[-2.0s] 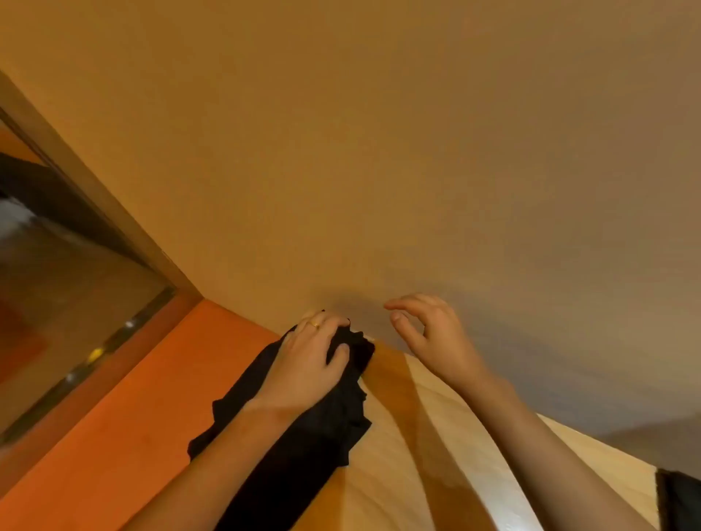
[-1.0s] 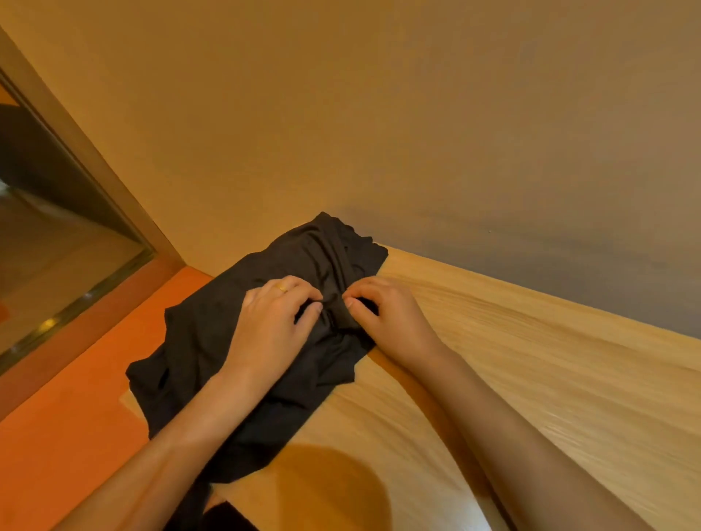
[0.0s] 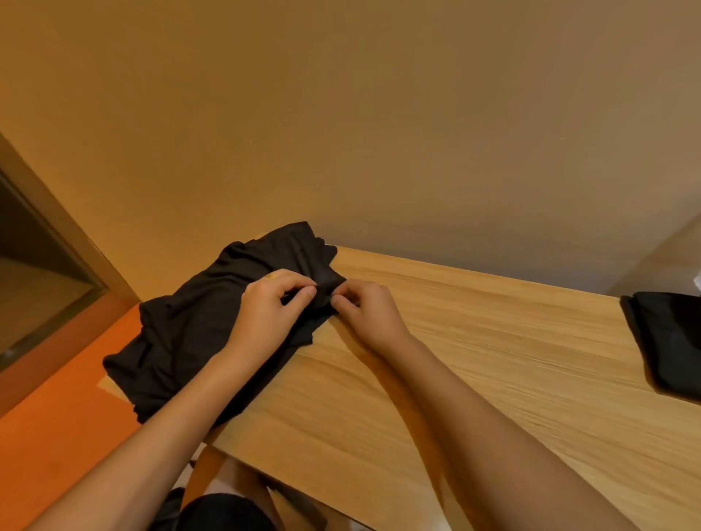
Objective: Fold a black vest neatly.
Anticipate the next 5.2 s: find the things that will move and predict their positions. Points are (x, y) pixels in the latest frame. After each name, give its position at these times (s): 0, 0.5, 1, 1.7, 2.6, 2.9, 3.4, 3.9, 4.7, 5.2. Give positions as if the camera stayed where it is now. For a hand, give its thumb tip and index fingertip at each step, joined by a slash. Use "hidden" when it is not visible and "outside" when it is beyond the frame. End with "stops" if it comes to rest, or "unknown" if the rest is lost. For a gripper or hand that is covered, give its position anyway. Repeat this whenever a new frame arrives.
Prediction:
black sleeveless vest: (257, 307) (277, 302) (273, 310) (315, 321) (350, 318) (346, 322) (333, 333) (344, 321) (503, 158) (483, 326)
left hand: (311, 289)/(316, 285) (333, 315)/(331, 292) (268, 332)/(273, 319) (277, 302)/(274, 278) (357, 363)/(357, 362) (340, 354)/(351, 331) (316, 329)/(329, 305) (298, 264)/(307, 266) (352, 46)/(367, 28) (329, 313)/(352, 320)
right hand: (334, 296)/(329, 299) (379, 293)/(381, 300) (396, 266)/(394, 276) (400, 280)/(400, 279) (442, 274)/(440, 292) (409, 261)/(407, 278) (363, 306)/(365, 309) (417, 265)/(442, 276) (676, 23)/(672, 7) (591, 330)/(565, 334)

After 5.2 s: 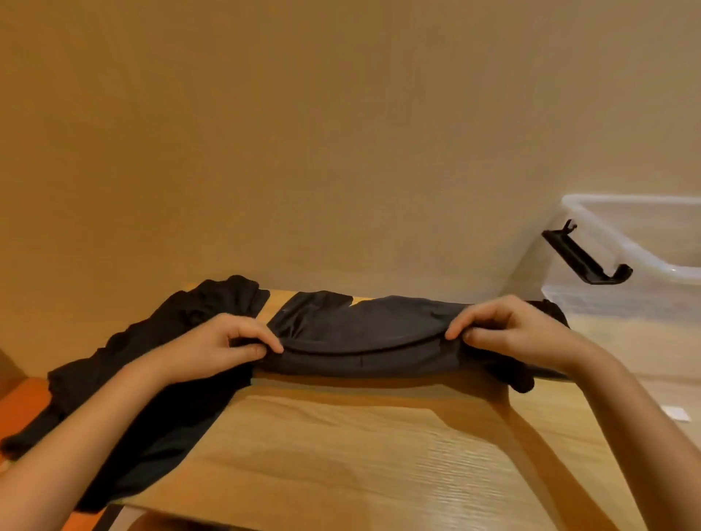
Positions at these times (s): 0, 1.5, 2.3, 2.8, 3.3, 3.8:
black sleeveless vest: (378, 337) (383, 367) (348, 242) (352, 159) (350, 337) (358, 372)
left hand: (263, 351)/(285, 353) (522, 460)/(518, 434) (276, 131)/(282, 120) (204, 45)/(207, 17) (245, 364)/(254, 335) (226, 424)/(243, 411)
right hand: (464, 333)/(446, 339) (478, 313)/(471, 317) (481, 154)/(475, 154) (512, 12)/(500, 8) (460, 324)/(444, 317) (490, 425)/(475, 424)

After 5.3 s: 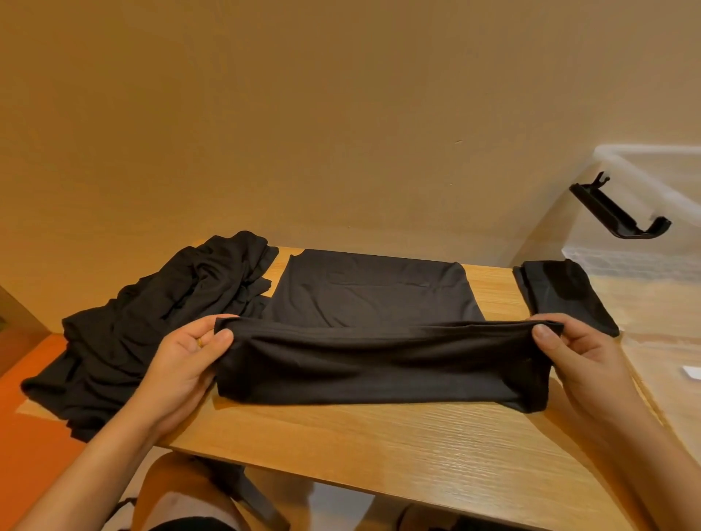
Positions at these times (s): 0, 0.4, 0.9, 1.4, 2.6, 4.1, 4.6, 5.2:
black sleeveless vest: (378, 334) (378, 334) (379, 353) (397, 385) (389, 354) (393, 346) (405, 370) (401, 373)
left hand: (234, 337)/(247, 316) (231, 313)/(246, 302) (242, 363)/(261, 345) (204, 415)/(240, 363) (284, 299)/(281, 271) (282, 428)/(291, 425) (270, 473)/(279, 475) (335, 372)/(340, 341)
right hand: (537, 335)/(520, 327) (548, 330)/(530, 319) (546, 354)/(513, 344) (623, 424)/(598, 421) (488, 304)/(500, 282) (540, 440)/(523, 429) (570, 507)/(556, 503) (479, 384)/(467, 359)

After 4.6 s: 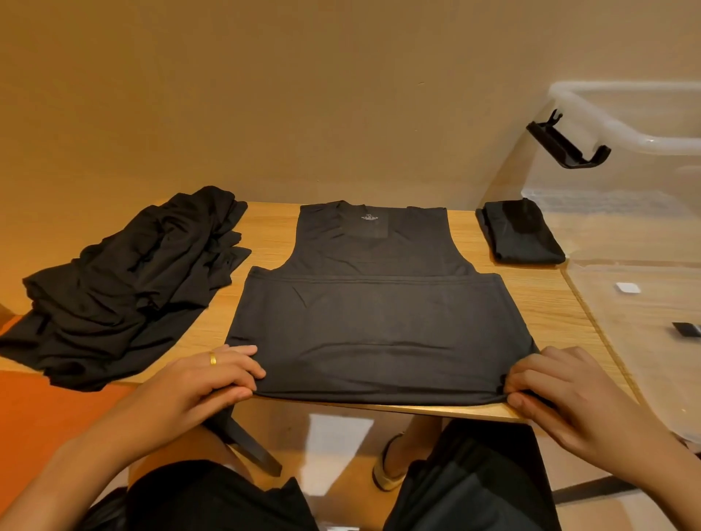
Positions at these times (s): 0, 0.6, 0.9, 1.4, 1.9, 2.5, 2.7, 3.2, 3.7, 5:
black sleeveless vest: (376, 307) (373, 312) (373, 312) (373, 312) (373, 312) (373, 312) (373, 312) (373, 312) (377, 308) (378, 276)
left hand: (249, 392)/(259, 398) (307, 305)/(312, 280) (325, 296)/(320, 263) (341, 246)/(333, 221) (342, 214)/(341, 202) (324, 205)/(320, 192) (319, 229)/(324, 210) (294, 299)/(300, 267) (270, 265)/(270, 268) (259, 197)/(262, 191)
right hand: (513, 394)/(503, 395) (439, 305)/(429, 287) (425, 296)/(429, 261) (406, 253)/(412, 227) (406, 220)/(411, 204) (416, 214)/(422, 197) (417, 240)/(412, 217) (449, 298)/(442, 266) (474, 283)/(481, 278) (486, 190)/(481, 186)

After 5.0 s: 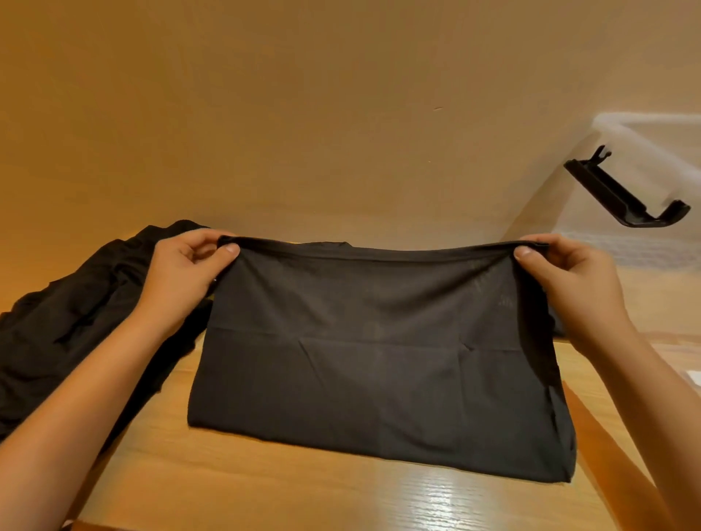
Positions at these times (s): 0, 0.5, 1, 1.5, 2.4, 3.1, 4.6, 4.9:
black sleeveless vest: (381, 353) (385, 326) (383, 323) (380, 322) (377, 370) (377, 390) (377, 390) (371, 386)
left hand: (234, 245)/(239, 238) (278, 216)/(280, 217) (291, 235)/(286, 209) (303, 390)/(308, 323) (235, 474)/(238, 475) (294, 410)/(307, 362) (316, 318)/(308, 282) (279, 272)/(271, 273)
right hand: (521, 248)/(515, 243) (483, 223)/(488, 218) (464, 248)/(468, 226) (432, 396)/(428, 339) (527, 497)/(519, 494) (449, 426)/(429, 388) (419, 319)/(424, 279) (461, 277)/(460, 279)

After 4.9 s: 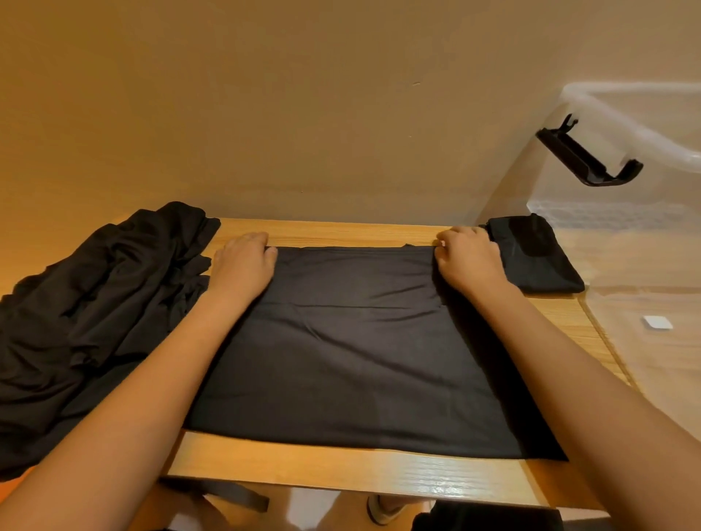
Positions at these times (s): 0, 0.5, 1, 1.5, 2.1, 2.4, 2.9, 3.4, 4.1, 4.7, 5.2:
black sleeveless vest: (361, 345) (358, 338) (362, 338) (362, 338) (362, 340) (362, 326) (363, 343) (358, 338) (369, 352) (373, 338) (343, 354)
left hand: (270, 247)/(263, 250) (255, 232)/(260, 237) (319, 267)/(313, 243) (265, 360)/(282, 316) (209, 430)/(236, 412) (197, 411)/(227, 392) (195, 440)/(219, 414) (168, 420)/(197, 391) (128, 302)/(147, 325) (70, 161)/(78, 159) (231, 245)/(252, 249)
right hand: (442, 244)/(442, 247) (442, 236)/(444, 240) (399, 274)/(403, 246) (452, 365)/(431, 332) (493, 449)/(467, 427) (498, 408)/(474, 399) (506, 453)/(483, 427) (538, 426)/(501, 403) (642, 301)/(600, 308) outside (453, 242)/(438, 249)

